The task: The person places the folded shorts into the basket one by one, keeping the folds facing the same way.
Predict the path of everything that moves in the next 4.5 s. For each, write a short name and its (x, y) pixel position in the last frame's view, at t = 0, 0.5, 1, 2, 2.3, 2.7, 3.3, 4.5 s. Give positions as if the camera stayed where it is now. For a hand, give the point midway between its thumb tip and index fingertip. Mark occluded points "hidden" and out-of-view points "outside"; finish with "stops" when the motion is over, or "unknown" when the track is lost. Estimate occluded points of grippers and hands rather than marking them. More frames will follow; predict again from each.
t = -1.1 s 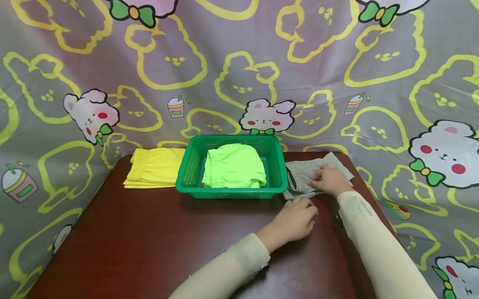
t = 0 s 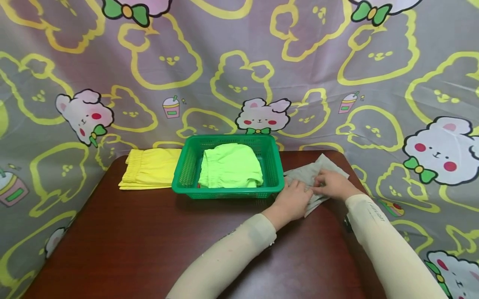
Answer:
folded gray shorts: (309, 181) (308, 183) (308, 185) (307, 195) (305, 197) (303, 201) (301, 206) (294, 210)
left hand: (309, 198) (304, 200) (303, 207) (306, 220) (306, 220) (301, 225) (294, 230) (282, 233)
right hand: (314, 192) (314, 193) (314, 195) (314, 204) (312, 207) (309, 211) (304, 215) (295, 220)

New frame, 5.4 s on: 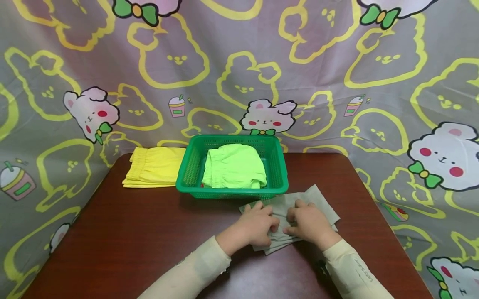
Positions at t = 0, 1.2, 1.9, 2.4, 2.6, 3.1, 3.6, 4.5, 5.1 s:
folded gray shorts: (287, 218) (274, 222) (267, 224) (260, 224) (257, 224) (252, 224) (246, 224) (240, 224) (238, 225)
left hand: (271, 239) (250, 241) (238, 239) (230, 238) (227, 237) (221, 235) (214, 234) (218, 223) (219, 217)
right hand: (289, 229) (276, 233) (266, 234) (259, 235) (256, 235) (250, 236) (243, 236) (251, 232) (253, 229)

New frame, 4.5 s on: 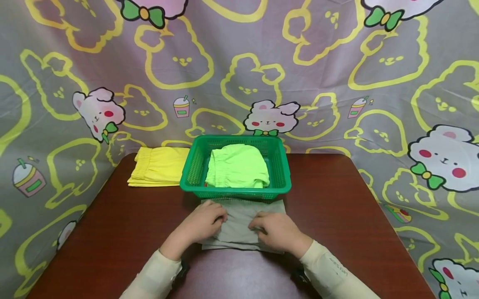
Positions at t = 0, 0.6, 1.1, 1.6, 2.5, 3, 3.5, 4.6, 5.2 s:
left hand: (221, 222) (223, 216) (219, 212) (209, 208) (211, 212) (213, 209) (208, 210) (204, 213) (202, 210)
right hand: (254, 231) (256, 228) (265, 225) (274, 222) (282, 224) (280, 221) (279, 224) (278, 217) (279, 214)

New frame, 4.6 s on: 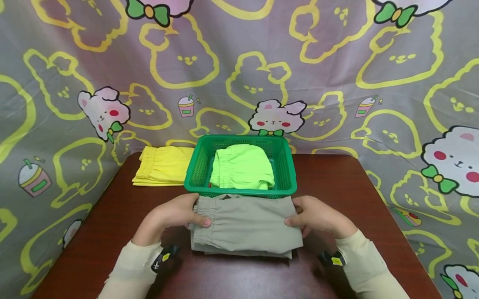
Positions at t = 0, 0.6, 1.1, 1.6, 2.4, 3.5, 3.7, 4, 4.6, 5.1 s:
folded gray shorts: (246, 225) (246, 222) (245, 218) (245, 209) (248, 192) (244, 176) (245, 174) (244, 169) (244, 163) (244, 160)
left hand: (208, 214) (206, 211) (203, 207) (203, 198) (208, 183) (205, 166) (206, 161) (205, 158) (207, 153) (208, 150)
right hand: (284, 219) (285, 216) (285, 212) (286, 201) (290, 184) (286, 170) (285, 167) (285, 163) (282, 158) (280, 154)

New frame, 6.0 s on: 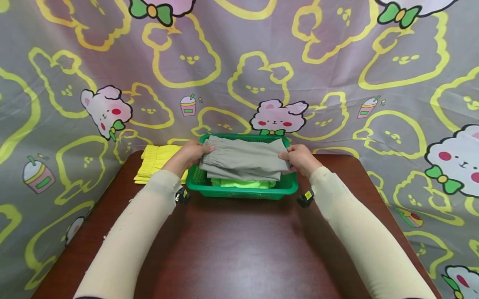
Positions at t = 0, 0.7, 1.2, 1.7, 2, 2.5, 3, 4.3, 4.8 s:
left hand: (212, 149) (207, 147) (209, 152) (211, 154) (213, 153) (213, 156) (214, 159) (212, 157) (209, 156)
right hand: (279, 155) (280, 157) (279, 157) (277, 160) (276, 160) (278, 160) (276, 158) (273, 157) (267, 160)

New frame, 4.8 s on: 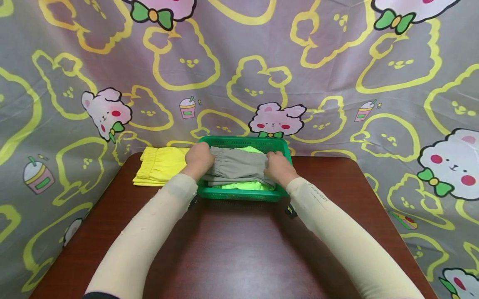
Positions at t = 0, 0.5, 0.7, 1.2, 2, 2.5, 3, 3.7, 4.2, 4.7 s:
left hand: (209, 158) (208, 157) (210, 156) (211, 161) (201, 165) (190, 168) (179, 171) (170, 175) (170, 171) (169, 169)
right hand: (266, 162) (262, 163) (261, 164) (259, 167) (257, 173) (253, 177) (246, 181) (233, 188) (219, 198) (210, 208)

